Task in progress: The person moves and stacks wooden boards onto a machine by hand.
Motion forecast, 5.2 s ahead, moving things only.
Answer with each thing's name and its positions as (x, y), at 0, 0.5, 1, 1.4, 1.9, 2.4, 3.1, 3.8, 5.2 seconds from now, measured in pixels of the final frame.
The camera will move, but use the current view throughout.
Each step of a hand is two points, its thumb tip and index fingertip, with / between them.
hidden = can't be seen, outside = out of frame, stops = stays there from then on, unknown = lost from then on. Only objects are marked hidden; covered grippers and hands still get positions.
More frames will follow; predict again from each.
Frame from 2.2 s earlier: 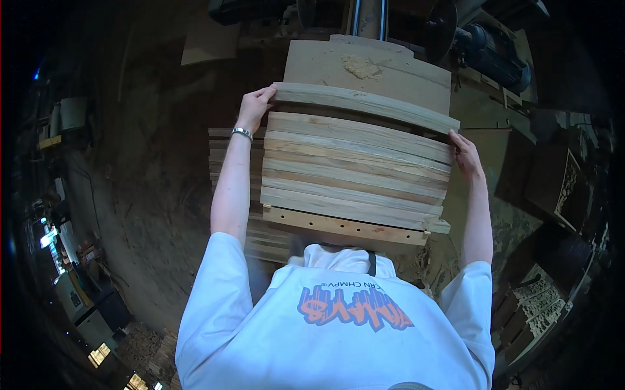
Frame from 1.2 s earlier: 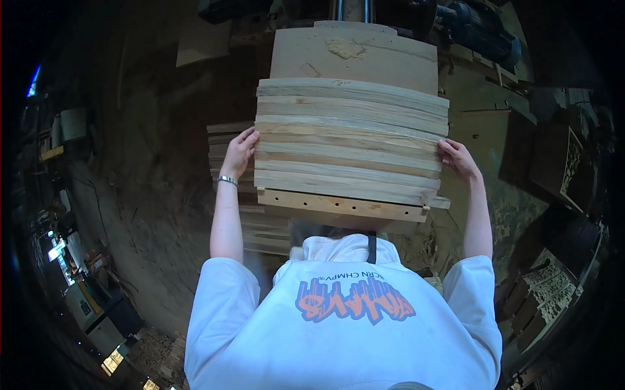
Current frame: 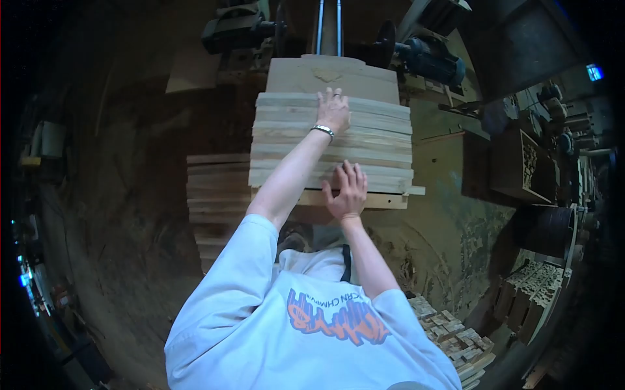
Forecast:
wooden sliding saw carriage: (332, 129) (330, 125) (333, 121) (332, 119) (328, 119) (324, 117) (325, 120) (333, 123) (325, 131)
bundle of pale wooden boards: (333, 117) (331, 116) (333, 115) (333, 112) (328, 110) (323, 108) (327, 112) (331, 109) (331, 118)
left hand: (348, 115)/(343, 100) (343, 98)/(336, 87) (338, 91)/(331, 81) (337, 91)/(328, 81) (332, 91)/(325, 76) (332, 92)/(324, 76) (340, 97)/(332, 85) (276, 160)/(265, 147) (257, 145)/(254, 144)
right hand: (326, 181)/(340, 166) (329, 177)/(340, 162) (330, 178)/(340, 162) (329, 179)/(340, 162) (328, 180)/(340, 162) (324, 178)/(342, 156) (323, 184)/(345, 157) (388, 157)/(411, 161) (400, 156)/(404, 157)

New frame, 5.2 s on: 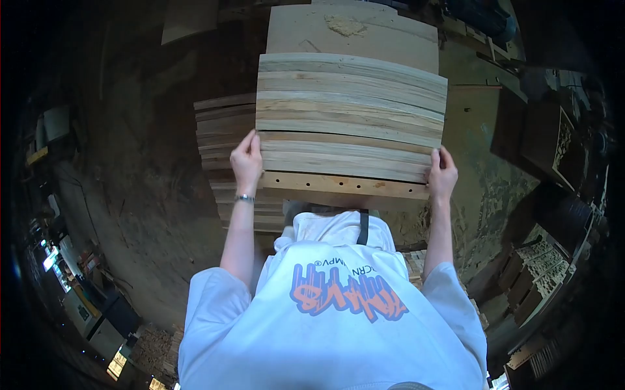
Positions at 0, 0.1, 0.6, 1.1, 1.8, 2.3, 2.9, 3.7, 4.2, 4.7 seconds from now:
bundle of pale wooden boards: (352, 91) (352, 91) (353, 71) (358, 71) (262, 317) outside outside (357, 387) (375, 369) (371, 389)
bundle of streaked wooden boards: (348, 152) (348, 151) (348, 151) (351, 139) (319, 146) (252, 358) (283, 384) (257, 369) (259, 388) outside
left hand: (257, 135)/(253, 129) (257, 110)/(253, 105) (277, 79)/(268, 61) (343, 95)/(360, 41) (305, 349)/(254, 330) outside outside outside/(353, 387) (368, 378)/(376, 371) outside
right hand: (435, 150)/(439, 147) (441, 126)/(444, 124) (426, 96)/(444, 91) (354, 173)/(356, 119) (303, 204)/(282, 177) (272, 378)/(268, 359) outside/(293, 389) (262, 384)/(264, 371) outside/(266, 389) outside

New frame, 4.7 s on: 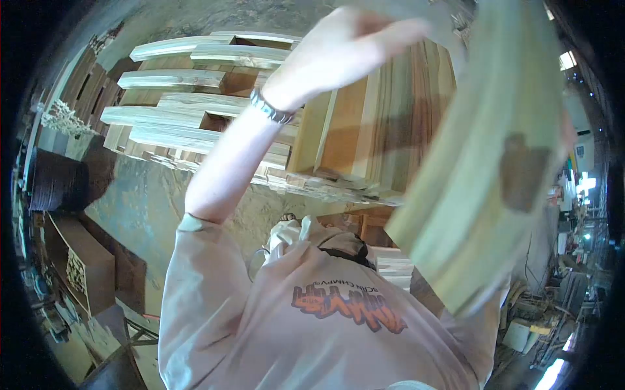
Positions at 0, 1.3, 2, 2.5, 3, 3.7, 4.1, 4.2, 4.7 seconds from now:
bundle of pale wooden boards: (327, 127) (327, 127) (300, 88) hidden hidden hidden hidden hidden hidden
bundle of streaked wooden boards: (488, 161) (401, 107) (383, 105) (382, 118) (382, 118) hidden hidden hidden hidden
left hand: (401, 38)/(384, 45) (351, 48)/(329, 53) (300, 96)/(289, 76) (279, 87)/(276, 55) (402, 329)/(415, 324) (377, 273)/(388, 259) (377, 278)/(392, 261) (378, 278)/(393, 261) (379, 272)/(396, 258)
right hand: (535, 82)/(493, 65) (470, 78)/(438, 69) (448, 117)/(424, 107) (452, 194)/(446, 183) (376, 312)/(368, 308) (349, 293)/(339, 293) (363, 271)/(349, 278) (365, 268)/(352, 276) (358, 293)/(346, 301)

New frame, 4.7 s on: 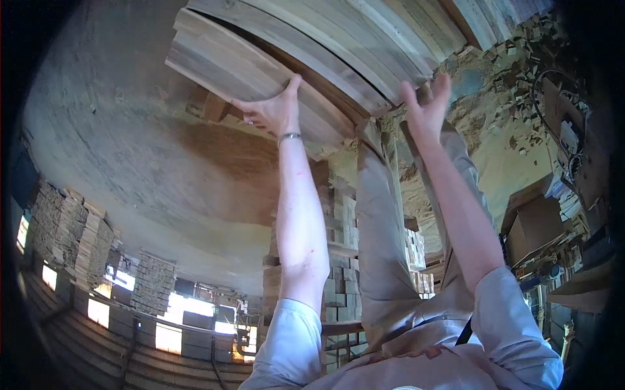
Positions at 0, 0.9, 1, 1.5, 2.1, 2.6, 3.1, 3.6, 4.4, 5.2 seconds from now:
bundle of light wooden slats: (266, 80) (283, 176) (284, 178) (281, 193) (285, 217) outside hidden hidden hidden hidden
bundle of grey wooden slats: (327, 44) (327, 44) (292, 42) (283, 33) (333, 157) hidden hidden hidden hidden hidden
left hand: (296, 81)/(233, 106) (301, 224)/(273, 187) (302, 224)/(274, 188) (302, 241)/(273, 202) (308, 278)/(270, 224) outside unknown
right hand: (397, 88)/(433, 80) (401, 78)/(412, 91) (413, 69)/(413, 90) (296, 72)/(346, 14) (379, 172)/(393, 72) unknown

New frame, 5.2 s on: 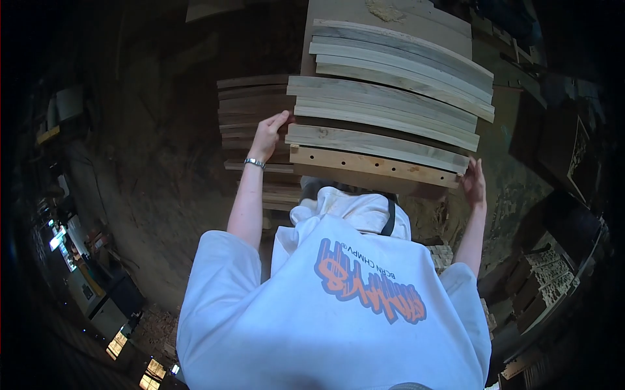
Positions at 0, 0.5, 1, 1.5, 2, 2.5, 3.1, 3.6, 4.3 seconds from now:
left hand: (287, 113)/(294, 113) (289, 112)/(292, 111) (287, 86)/(292, 84) (289, 92)/(292, 90) (287, 80)/(295, 84) (289, 84)/(293, 86) (292, 78)/(299, 78) (288, 49)/(296, 54) (293, 52)/(299, 51)
right hand: (473, 160)/(465, 152) (466, 152)/(461, 146) (471, 123)/(465, 128) (469, 135)/(465, 137) (489, 114)/(480, 111) (472, 113)/(467, 111) (475, 106)/(467, 107) (482, 95)/(475, 94) (475, 103)/(468, 101)

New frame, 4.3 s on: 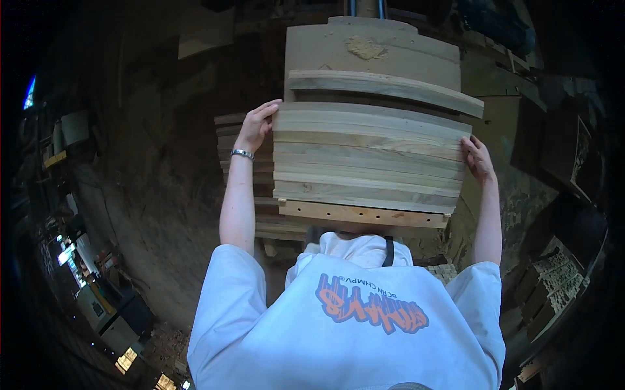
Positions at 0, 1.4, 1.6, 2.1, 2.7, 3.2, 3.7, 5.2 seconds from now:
wooden sliding saw carriage: (370, 119) (370, 119) (370, 119) (371, 120) (372, 107) (373, 104) (364, 99) (369, 165)
bundle of light wooden slats: (379, 105) (374, 109) (375, 107) (374, 110) (372, 96) (372, 88) (361, 80) (369, 154)
bundle of grey wooden slats: (368, 177) (371, 175) (369, 174) (363, 191) (369, 176) (377, 181) (363, 177) (376, 242)
left hand: (274, 104)/(281, 101) (274, 134)/(278, 127) (273, 171)/(277, 162) (376, 148)/(370, 125) (391, 91)/(381, 71) (383, 79)/(370, 58) (377, 76)/(367, 53) (388, 163)/(379, 147)
right hand: (465, 137)/(458, 133) (460, 154)/(453, 151) (454, 181)/(448, 178) (356, 197)/(380, 180) (362, 189)/(379, 175) (364, 190)/(379, 176) (362, 184)/(375, 169) (361, 247)/(383, 230)

